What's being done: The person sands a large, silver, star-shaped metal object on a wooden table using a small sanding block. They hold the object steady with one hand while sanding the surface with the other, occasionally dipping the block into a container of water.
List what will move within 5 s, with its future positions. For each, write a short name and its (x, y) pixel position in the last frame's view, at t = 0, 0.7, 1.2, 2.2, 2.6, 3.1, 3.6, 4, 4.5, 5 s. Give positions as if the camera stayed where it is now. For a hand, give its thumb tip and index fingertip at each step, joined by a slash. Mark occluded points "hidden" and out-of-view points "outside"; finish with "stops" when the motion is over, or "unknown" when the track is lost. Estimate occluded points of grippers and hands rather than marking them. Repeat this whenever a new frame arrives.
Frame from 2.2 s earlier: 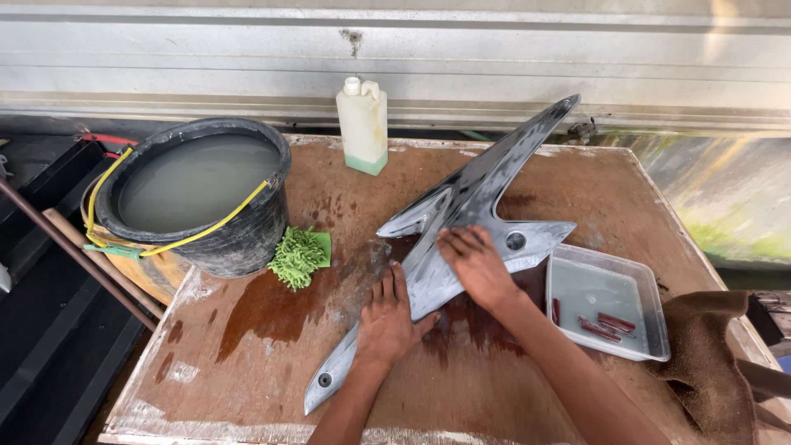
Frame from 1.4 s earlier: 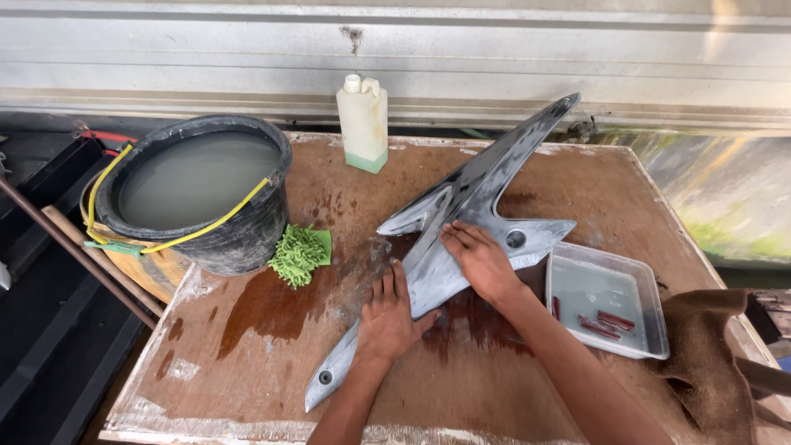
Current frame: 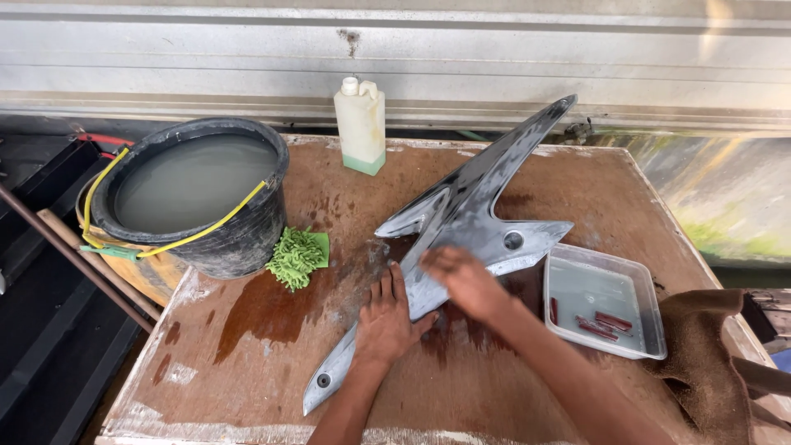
small reddish-brown sanding block: (434, 260) (445, 246) (452, 236) (455, 233) (443, 248) (455, 236) (458, 233) (451, 235) (461, 236) (439, 246)
right hand: (437, 270)/(420, 264) (445, 259)/(427, 255) (452, 251)/(434, 245) (452, 248)/(437, 240) (448, 268)/(427, 246) (453, 257)/(439, 239) (457, 249)/(442, 237) (449, 251)/(434, 242) (463, 255)/(444, 241) (438, 261)/(425, 254)

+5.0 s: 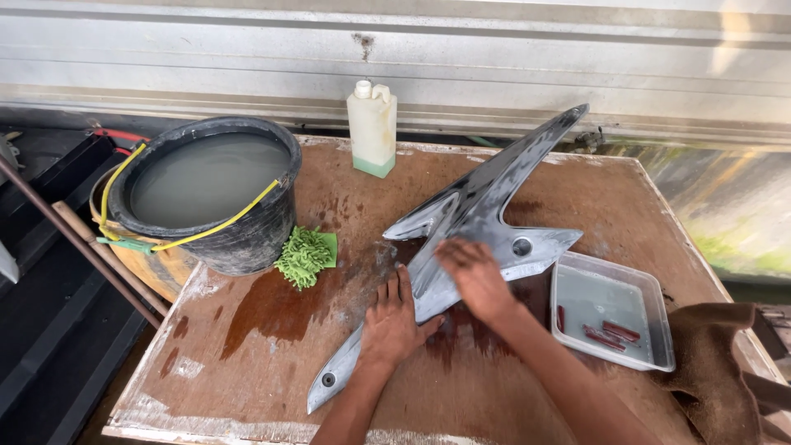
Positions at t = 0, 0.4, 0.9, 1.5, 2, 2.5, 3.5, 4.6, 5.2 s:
small reddish-brown sanding block: (450, 251) (461, 245) (447, 255) (432, 277) (448, 265) (462, 246) (463, 246) (445, 278) (475, 248)
right hand: (448, 266)/(435, 258) (454, 258)/(442, 250) (446, 269)/(433, 263) (436, 290)/(420, 280) (449, 275)/(436, 267) (458, 262)/(444, 252) (459, 261)/(446, 251) (447, 289)/(433, 276) (477, 272)/(459, 245)

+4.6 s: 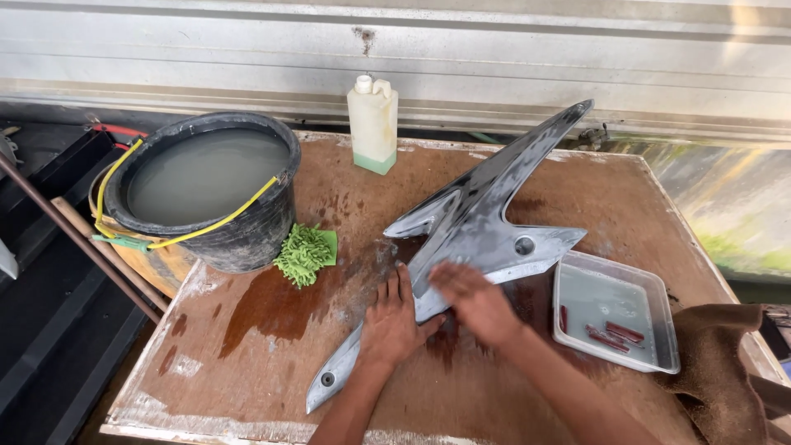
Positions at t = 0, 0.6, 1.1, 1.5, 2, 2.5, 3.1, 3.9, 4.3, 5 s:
small reddish-brown sanding block: (444, 274) (474, 244) (452, 265) (466, 253) (443, 273) (432, 286) (468, 248) (439, 281) (430, 289) (478, 237)
right hand: (447, 286)/(432, 273) (477, 269)/(458, 242) (476, 285)/(442, 260) (484, 280)/(452, 250) (454, 290)/(434, 263) (449, 298)/(424, 280) (471, 265)/(452, 250) (451, 295)/(428, 280) (449, 299)/(422, 283) (483, 260)/(463, 234)

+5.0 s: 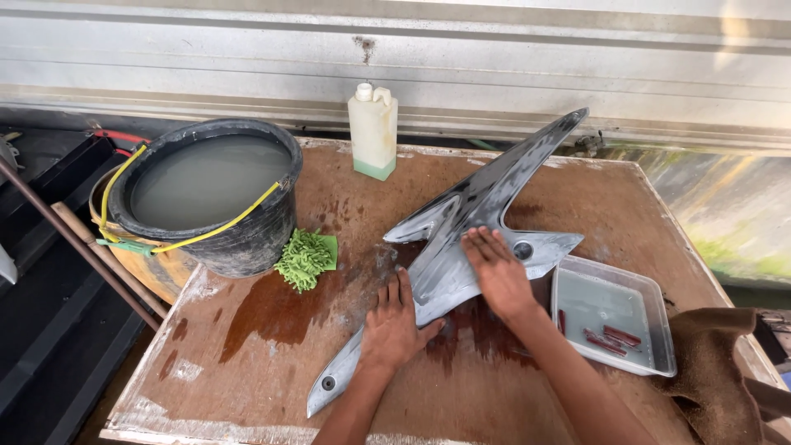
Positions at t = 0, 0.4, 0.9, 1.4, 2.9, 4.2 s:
small reddish-brown sanding block: (478, 240) (475, 242) (473, 243) (470, 239) (435, 280) (455, 254)
right hand: (483, 263)/(463, 237) (496, 257)/(471, 236) (475, 257)/(462, 234) (472, 258)/(454, 237) (445, 290)/(424, 268) (463, 273)/(435, 251)

